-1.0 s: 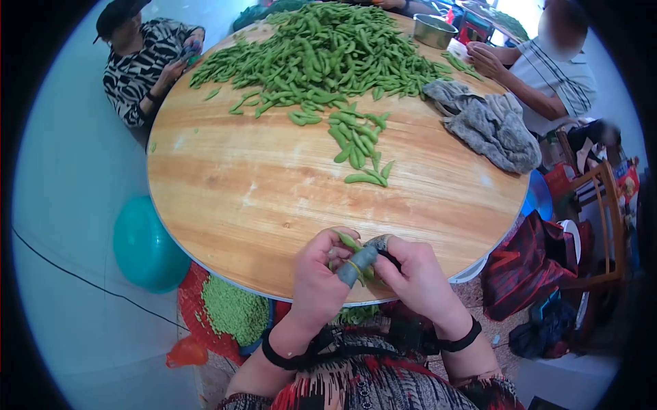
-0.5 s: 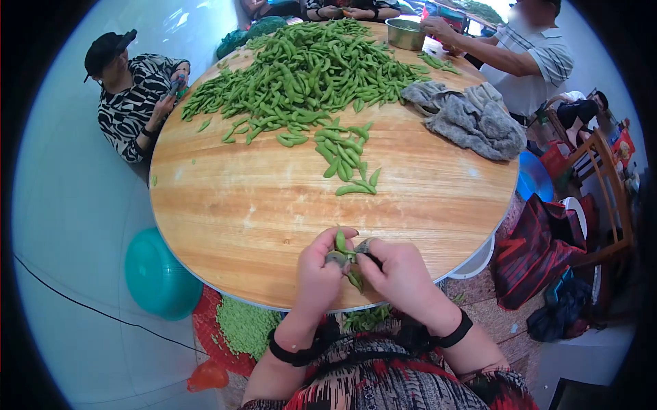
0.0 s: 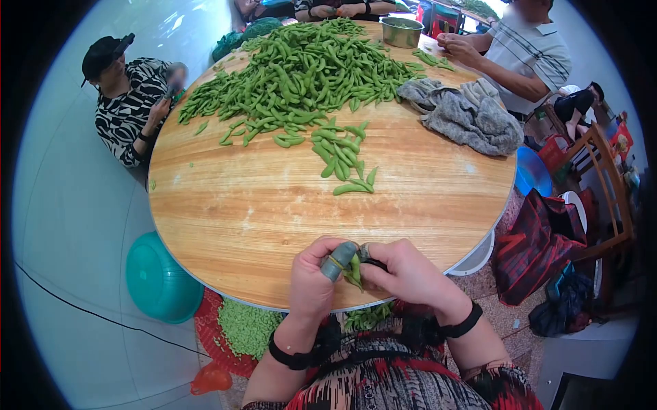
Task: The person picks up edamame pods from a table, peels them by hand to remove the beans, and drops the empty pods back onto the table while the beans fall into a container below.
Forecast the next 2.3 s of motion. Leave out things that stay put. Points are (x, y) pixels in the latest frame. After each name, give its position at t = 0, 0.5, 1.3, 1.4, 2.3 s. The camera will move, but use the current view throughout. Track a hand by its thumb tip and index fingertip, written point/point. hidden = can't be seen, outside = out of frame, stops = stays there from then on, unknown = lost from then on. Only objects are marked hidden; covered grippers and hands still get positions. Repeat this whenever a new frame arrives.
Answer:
green edamame pod: (355, 270) (348, 265) (366, 278) (366, 278) hidden
green edamame pod: (372, 176) (372, 176) (356, 209) (349, 244) (330, 266)
left hand: (345, 249)/(351, 246) (353, 258)/(351, 251) (342, 254)/(342, 229) (340, 258)/(344, 231) (349, 266)/(348, 254)
right hand: (361, 270)/(372, 272) (359, 264)/(367, 281) (363, 217)/(376, 221) (355, 242)/(366, 257) (358, 262)/(362, 277)

